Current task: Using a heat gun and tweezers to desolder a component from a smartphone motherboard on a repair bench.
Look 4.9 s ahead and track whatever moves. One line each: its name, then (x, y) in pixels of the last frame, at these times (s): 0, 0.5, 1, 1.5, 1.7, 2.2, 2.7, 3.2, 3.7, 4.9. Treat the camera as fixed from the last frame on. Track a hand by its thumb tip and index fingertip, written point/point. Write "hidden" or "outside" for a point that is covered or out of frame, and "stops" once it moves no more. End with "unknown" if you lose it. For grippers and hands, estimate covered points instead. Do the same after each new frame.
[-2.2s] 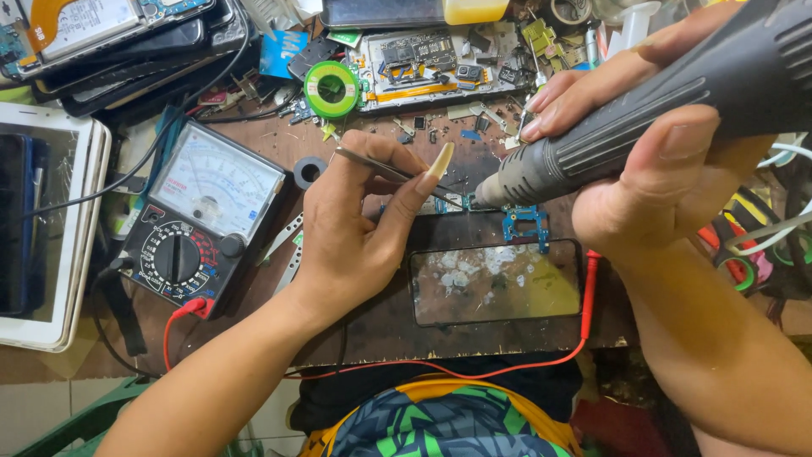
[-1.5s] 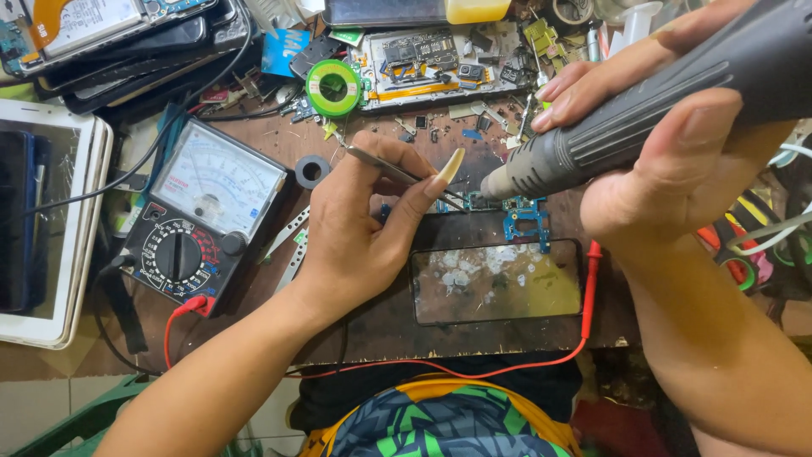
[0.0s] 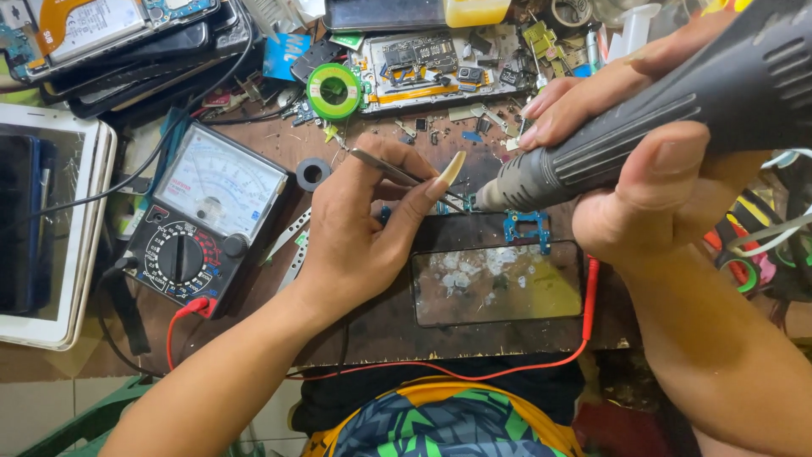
dark gray heat gun: (653, 117) (657, 107) (664, 100) (663, 102) (661, 102) (669, 104) (673, 92) (671, 98) (672, 98) (678, 91)
right hand: (661, 127)/(663, 28) (671, 118)/(662, 54) (688, 106)/(672, 44) (681, 112)/(673, 49) (691, 105)/(673, 49) (679, 113)/(663, 49) (695, 102)/(684, 45) (690, 109)/(678, 38) (686, 111)/(665, 47) (705, 101)/(702, 36)

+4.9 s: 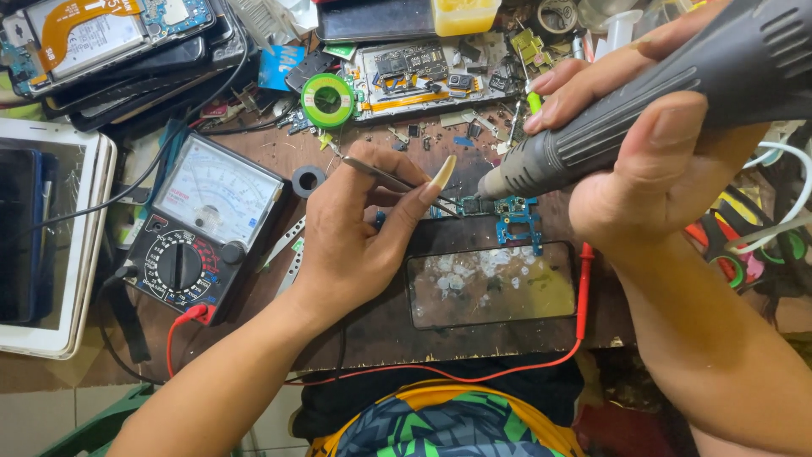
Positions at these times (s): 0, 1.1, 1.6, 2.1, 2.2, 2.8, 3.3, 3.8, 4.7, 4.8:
right hand: (672, 105)/(672, 44) (669, 103)/(661, 48) (646, 118)/(647, 50) (641, 115)/(632, 56) (646, 113)/(635, 55) (655, 104)/(645, 49) (663, 98)/(655, 47) (653, 107)/(638, 55) (644, 115)/(633, 57) (651, 105)/(644, 50)

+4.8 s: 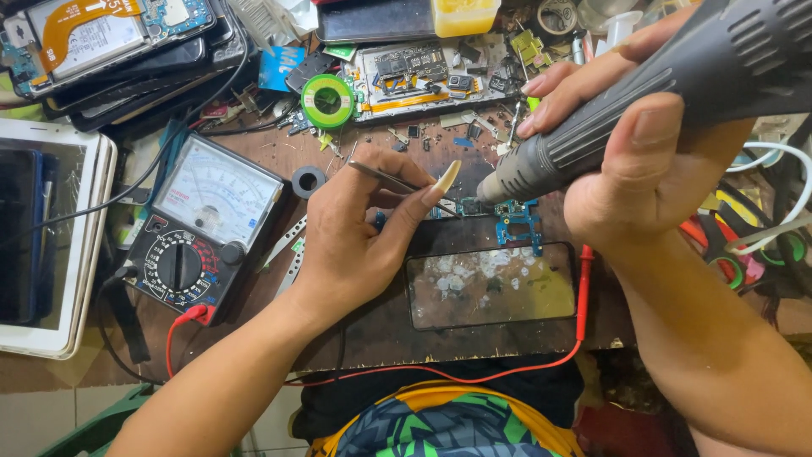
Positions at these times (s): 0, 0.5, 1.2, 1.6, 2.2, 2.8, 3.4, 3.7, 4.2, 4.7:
dark gray heat gun: (650, 94) (640, 97) (630, 95) (628, 98) (630, 103) (640, 96) (636, 103) (644, 92) stops
right hand: (648, 106)/(641, 51) (641, 114)/(631, 57) (657, 105)/(653, 37) (647, 110)/(661, 36) (641, 114)/(634, 57) (650, 105)/(639, 54) (646, 117)/(655, 39) (663, 97)/(658, 41) stops

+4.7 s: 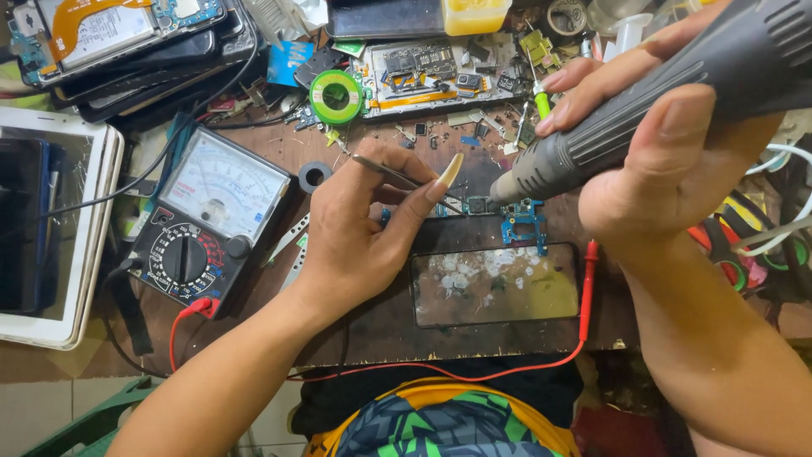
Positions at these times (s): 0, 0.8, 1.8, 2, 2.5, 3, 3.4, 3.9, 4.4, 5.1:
dark gray heat gun: (657, 91) (645, 108) (648, 105) (651, 99) (657, 96) (656, 98) (656, 100) (661, 97) (660, 97) (665, 104)
right hand: (680, 101)/(672, 45) (647, 120)/(635, 67) (662, 112)/(654, 60) (663, 109)/(664, 50) (671, 107)/(666, 48) (676, 111)/(671, 52) (666, 112)/(656, 59) (668, 113)/(662, 50) (676, 110)/(667, 51) (660, 124)/(653, 59)

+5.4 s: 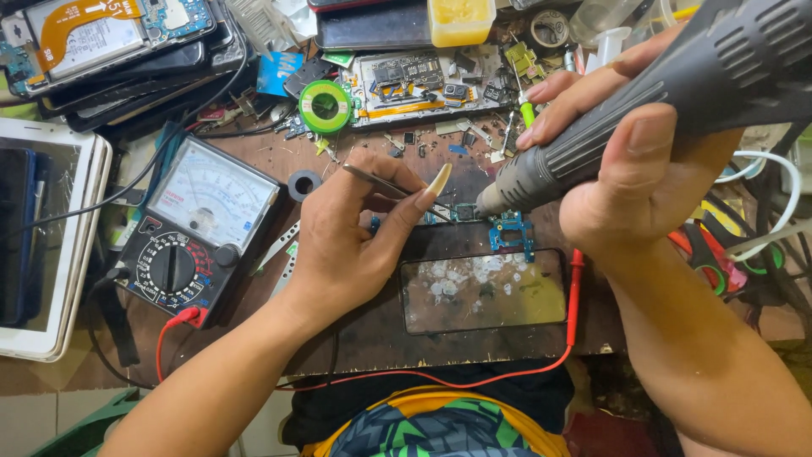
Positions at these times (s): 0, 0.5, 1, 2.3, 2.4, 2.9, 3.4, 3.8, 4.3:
right hand: (645, 115)/(634, 66) (632, 128)/(618, 74) (631, 130)/(614, 75) (648, 115)/(635, 64) (648, 116)/(636, 68) (632, 131)/(615, 76) (640, 122)/(625, 70) (635, 128)/(618, 76) (643, 122)/(628, 71)

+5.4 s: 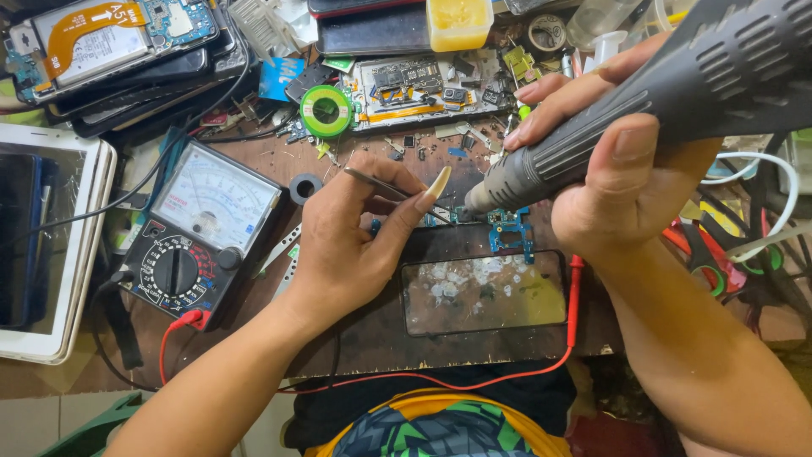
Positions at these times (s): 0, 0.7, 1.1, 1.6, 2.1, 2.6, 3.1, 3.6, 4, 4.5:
right hand: (627, 127)/(612, 71) (642, 117)/(632, 72) (639, 122)/(629, 70) (639, 122)/(630, 69) (632, 124)/(622, 73) (633, 124)/(625, 72) (631, 121)/(622, 68) (623, 130)/(612, 79) (622, 135)/(610, 82) (641, 128)/(636, 71)

